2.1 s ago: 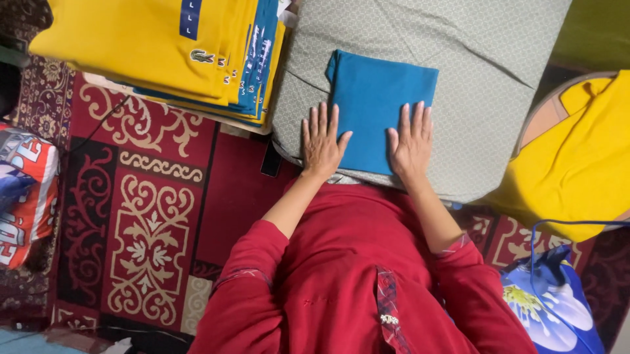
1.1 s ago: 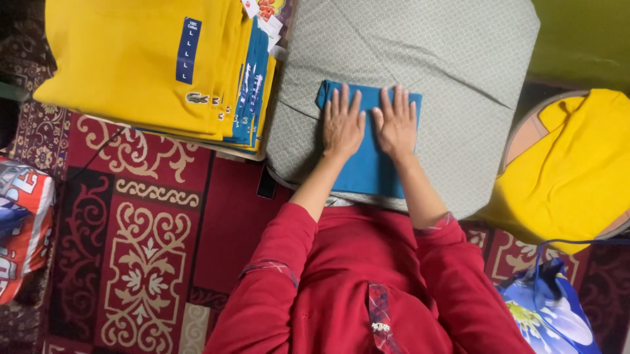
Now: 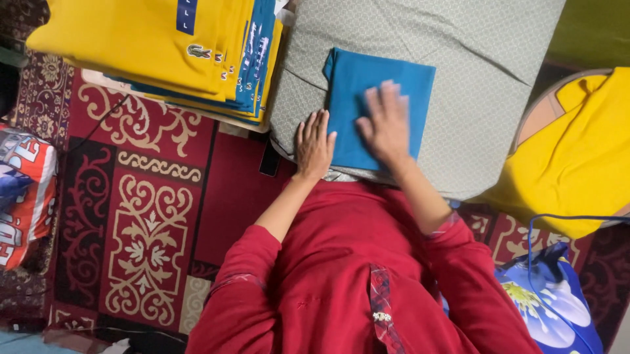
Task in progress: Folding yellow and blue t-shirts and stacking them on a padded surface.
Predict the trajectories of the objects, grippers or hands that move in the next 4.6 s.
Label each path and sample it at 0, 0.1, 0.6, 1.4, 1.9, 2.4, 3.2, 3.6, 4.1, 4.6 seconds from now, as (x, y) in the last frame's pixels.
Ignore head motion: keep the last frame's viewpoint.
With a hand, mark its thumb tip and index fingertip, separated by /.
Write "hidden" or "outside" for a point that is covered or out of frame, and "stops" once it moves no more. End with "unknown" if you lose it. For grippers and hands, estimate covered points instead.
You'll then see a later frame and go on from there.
folded blue t-shirt: (378, 112) (378, 112) (378, 112) (378, 112) (381, 107) (416, 77) (397, 108) stops
left hand: (337, 130)/(329, 109) (329, 115)/(330, 102) (354, 60)/(341, 61) (380, 73)/(359, 48) (352, 153)/(346, 123) (357, 46)/(380, 49) (398, 109)/(377, 80) (402, 82)/(377, 55) (400, 75)/(377, 50) (383, 61)/(369, 38)
right hand: (359, 121)/(368, 93) (330, 142)/(331, 116) (359, 126)/(369, 96) (403, 91)/(412, 74) (416, 110)/(433, 106) (421, 145)/(415, 120) (420, 115)/(442, 93) (417, 80)/(438, 57) (408, 74)/(427, 51) (421, 93)/(435, 69)

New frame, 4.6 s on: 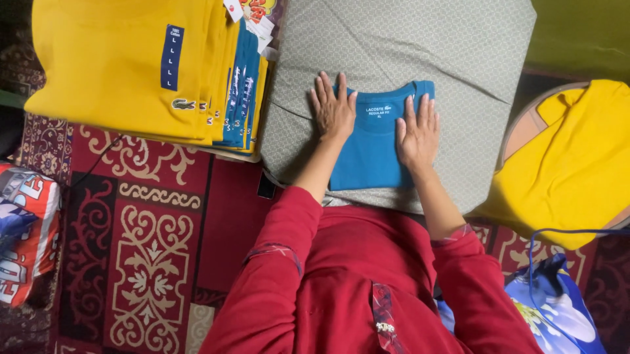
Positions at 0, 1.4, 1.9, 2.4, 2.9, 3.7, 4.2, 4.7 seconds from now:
left hand: (358, 93)/(343, 73) (312, 175)/(305, 159) (382, 153)/(369, 127) (377, 126)/(353, 100) (372, 101)/(347, 82) (368, 95)/(351, 76) (367, 98)/(344, 75) (352, 155)/(327, 131)
right hand: (397, 121)/(408, 99) (309, 165)/(309, 136) (390, 147)/(403, 123) (395, 133)/(421, 110) (396, 96)/(424, 78) (368, 109)/(385, 79) (394, 115)/(406, 92) (423, 140)/(436, 131)

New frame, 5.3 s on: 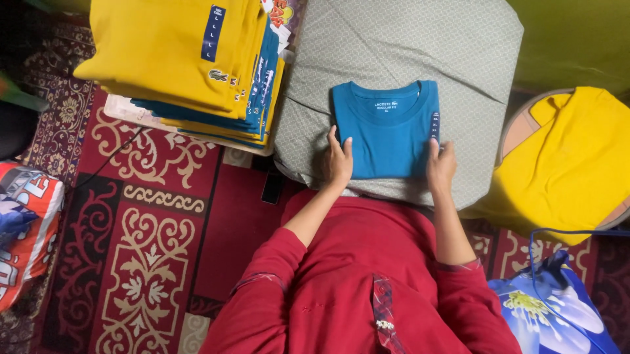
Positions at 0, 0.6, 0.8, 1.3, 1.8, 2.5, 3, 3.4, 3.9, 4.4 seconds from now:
folded blue t-shirt: (386, 132) (382, 147) (382, 147) (386, 149) (368, 116) (400, 121) (400, 121) (400, 121) (400, 121) (401, 133)
left hand: (351, 139)/(337, 127) (383, 153)/(370, 126) (360, 144)/(342, 122) (353, 136)/(341, 143) (318, 91)/(306, 87) (372, 103)/(360, 85) (403, 101)/(386, 77) (404, 83)/(385, 64) (382, 125)/(369, 101) (369, 115)/(353, 114)
right hand: (430, 141)/(436, 146) (389, 153)/(405, 132) (402, 152)/(418, 135) (421, 142)/(435, 142) (415, 110)/(421, 101) (450, 119)/(461, 107) (410, 103)/(425, 85) (413, 87)/(424, 73) (427, 125)/(445, 110) (438, 124)/(443, 126)

